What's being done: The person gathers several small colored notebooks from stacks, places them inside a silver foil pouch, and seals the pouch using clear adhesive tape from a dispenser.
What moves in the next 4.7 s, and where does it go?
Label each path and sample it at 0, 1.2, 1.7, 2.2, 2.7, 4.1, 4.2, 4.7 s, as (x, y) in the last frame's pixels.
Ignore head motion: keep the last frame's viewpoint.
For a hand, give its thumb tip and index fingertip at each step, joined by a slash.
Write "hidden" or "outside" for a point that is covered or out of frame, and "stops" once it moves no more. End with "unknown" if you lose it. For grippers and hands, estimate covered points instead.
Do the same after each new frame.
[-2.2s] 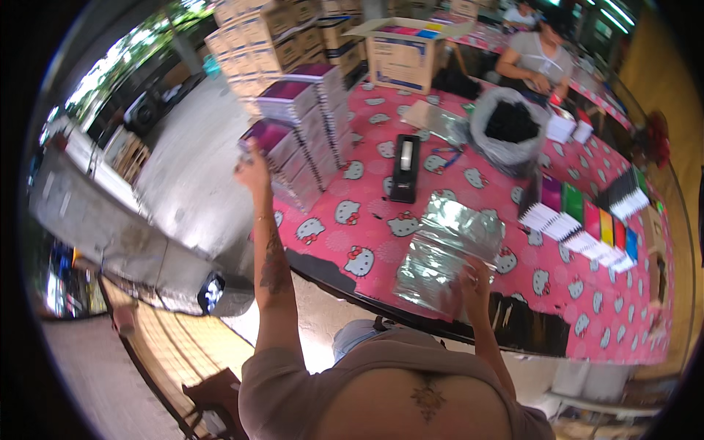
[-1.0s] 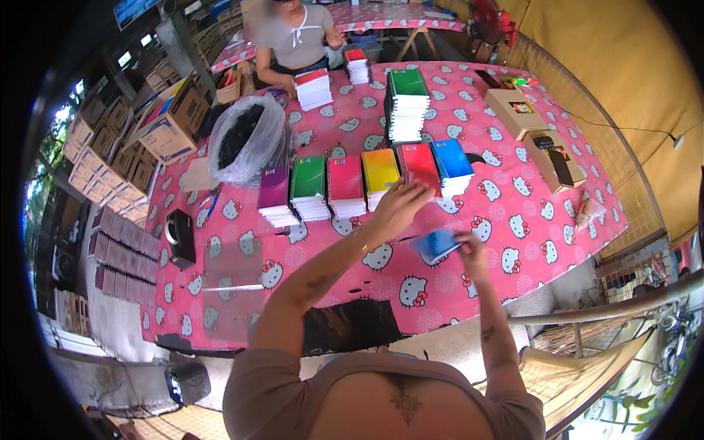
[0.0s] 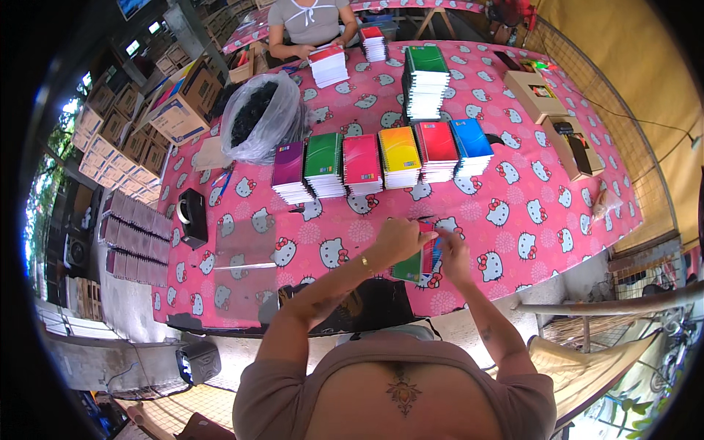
bundle of colored notebooks: (416, 255) (411, 250) (414, 245) (413, 242) (413, 238) (326, 265) (315, 265) (251, 283)
left hand: (430, 238)/(411, 233) (314, 188)/(321, 175) (339, 187)/(346, 185) (297, 171)/(274, 167) (289, 167)/(279, 171) (319, 291)/(309, 271) (310, 290)/(293, 266) (257, 302)/(235, 274)
right hand: (438, 245)/(437, 236) (473, 173)/(471, 160) (439, 244)/(451, 229) (432, 245)/(438, 238) (415, 235)/(444, 224) (329, 247)/(326, 244) (317, 252)/(316, 238) (245, 301)/(256, 262)

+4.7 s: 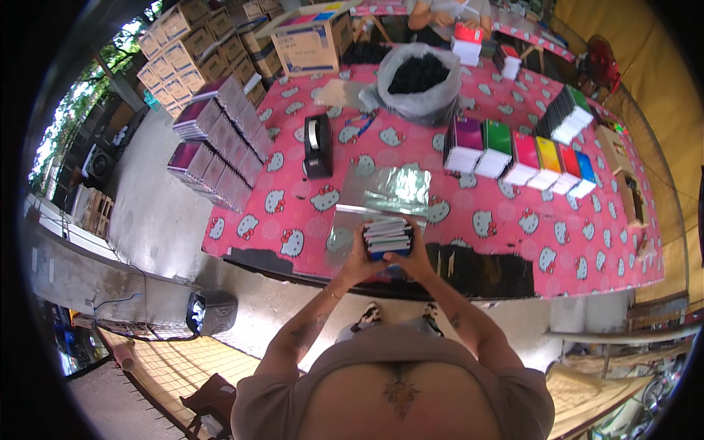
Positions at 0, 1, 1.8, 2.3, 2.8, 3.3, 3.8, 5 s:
bundle of colored notebooks: (388, 239) (393, 240) (382, 215) (386, 211) (386, 211) (383, 211) (383, 212) (389, 209)
left hand: (390, 261)/(372, 224) (404, 263)/(398, 223) (363, 189)/(355, 208) (344, 200)/(351, 209) (348, 256)/(349, 253) (345, 200)/(347, 200) (385, 176)/(382, 175) (382, 199)/(385, 196)
right hand: (385, 256)/(404, 217) (386, 256)/(401, 223) (411, 213)/(409, 211) (412, 237)/(412, 230) (397, 260)/(399, 256) (367, 243)/(371, 219) stops

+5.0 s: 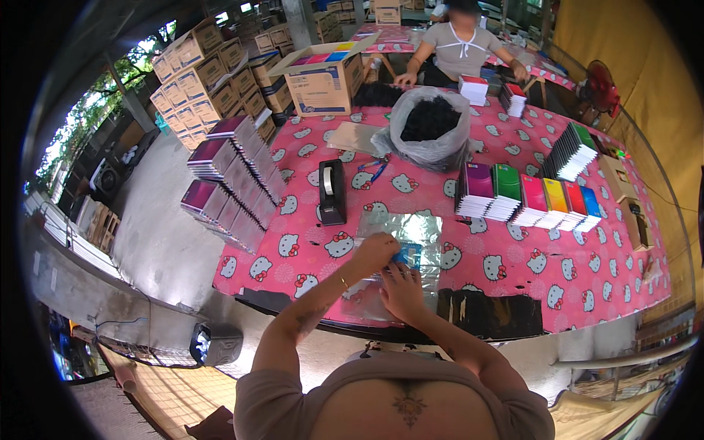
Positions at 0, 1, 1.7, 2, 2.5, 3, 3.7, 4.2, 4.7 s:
shiny plastic wrapper: (400, 258) (398, 261) (393, 263) (396, 262) (391, 260) (392, 264) (385, 271) (389, 265) (392, 261)
left hand: (395, 250)/(398, 247) (374, 271)/(374, 257) (322, 222)/(317, 224) (393, 259)/(386, 260) (397, 284)/(397, 272) (367, 251)/(364, 240) (326, 218)/(325, 217) (366, 244)/(372, 238) (400, 241)/(404, 216)
right hand: (384, 290)/(384, 269) (410, 276)/(406, 259) (406, 281)/(404, 266) (404, 282)/(404, 268) (399, 263)/(399, 244) (417, 240)/(410, 228) (375, 263)/(374, 247) (378, 265)/(383, 241) (400, 277)/(394, 251)

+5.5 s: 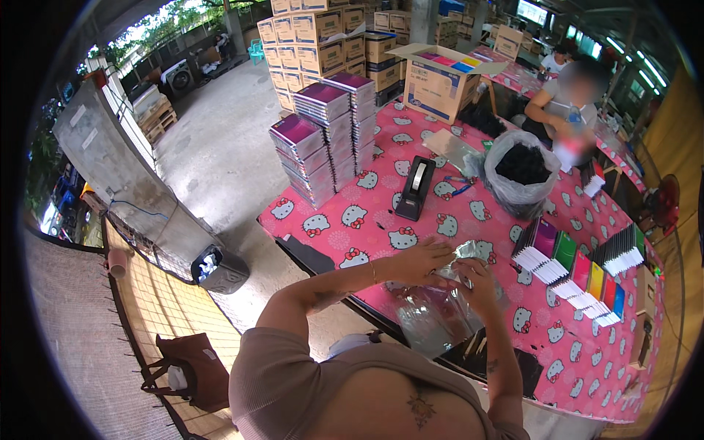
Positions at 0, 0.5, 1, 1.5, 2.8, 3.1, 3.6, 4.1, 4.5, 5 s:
bundle of colored notebooks: (443, 277) (447, 273) (449, 279) (442, 276) (428, 288) (458, 275) (453, 291) (442, 287) (441, 288) (444, 295)
shiny plastic wrapper: (445, 275) (452, 268) (451, 275) (444, 275) (430, 288) (458, 275) (453, 291) (443, 285) (442, 287) (445, 293)
left hand: (443, 273)/(454, 257) (448, 264)/(450, 258) (453, 258)/(452, 235) (413, 198)/(404, 196) (451, 282)/(456, 251) (446, 284)/(438, 261) (414, 222)/(416, 213) (400, 207)/(399, 204) (431, 263)/(440, 257) (453, 277)/(461, 277)
right hand: (452, 282)/(458, 264) (456, 270)/(462, 260) (462, 267)/(472, 254) (459, 269)/(469, 255) (443, 299)/(451, 293) (461, 290)/(466, 277) (469, 280)/(477, 268) (436, 286)/(453, 264) (430, 286)/(442, 270) (441, 315)/(450, 295)

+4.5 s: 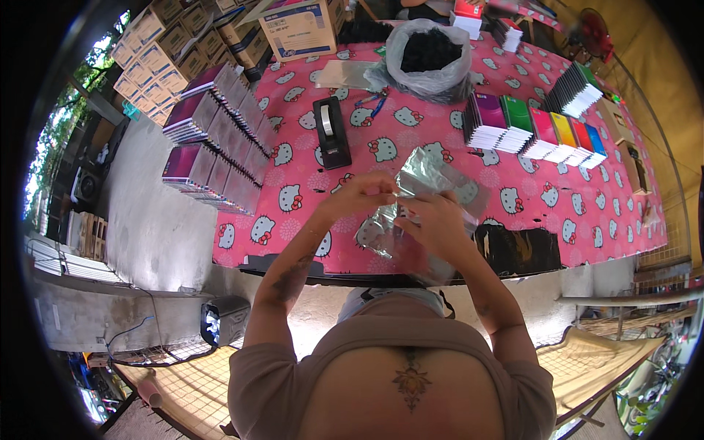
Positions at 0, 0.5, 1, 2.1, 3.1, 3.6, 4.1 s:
bundle of colored notebooks: (412, 220) (439, 226) (445, 223) (444, 213) (457, 204) (379, 217) (162, 170)
shiny plastic wrapper: (412, 218) (420, 220) (417, 214) (413, 215) (416, 212) (396, 208) (165, 169)
stack of shiny plastic sheets: (422, 216) (422, 216) (422, 216) (422, 216) (422, 216) (429, 214) (404, 210)
left hand: (388, 200)/(393, 189) (419, 201)/(426, 197) (408, 199)/(410, 185) (340, 156)/(328, 150) (415, 199)/(411, 193) (386, 225)/(369, 190) (147, 176)/(151, 190)
right hand: (399, 225)/(402, 202) (429, 242)/(426, 218) (423, 203)/(424, 188) (423, 210)/(427, 197) (426, 211)/(432, 194) (436, 233)/(443, 203) (431, 205)/(451, 181)

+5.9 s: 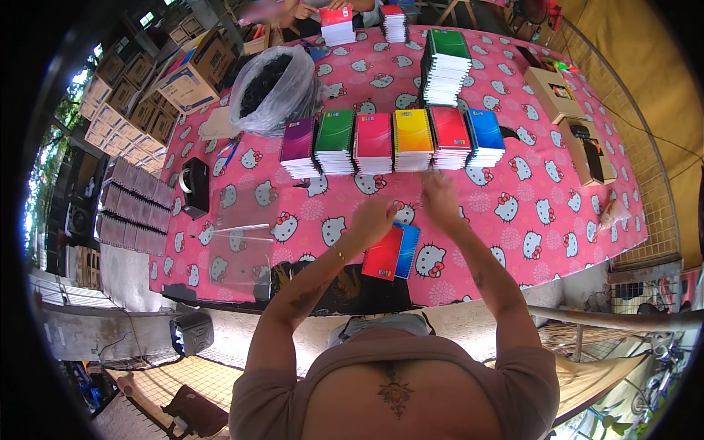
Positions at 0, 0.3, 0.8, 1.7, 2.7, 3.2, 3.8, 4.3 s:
left hand: (394, 206)/(388, 198) (355, 159)/(367, 139) (349, 216)/(354, 206) (365, 211)/(364, 205) (368, 261)/(360, 237) (292, 166)/(293, 144) (323, 228)/(314, 221) (373, 242)/(369, 232)
right hand: (423, 192)/(417, 183) (424, 183)/(415, 169) (411, 246)/(403, 238) (416, 233)/(407, 226) (414, 249)/(421, 230) (468, 172)/(477, 144) (423, 248)/(421, 240) (389, 240)/(396, 238)

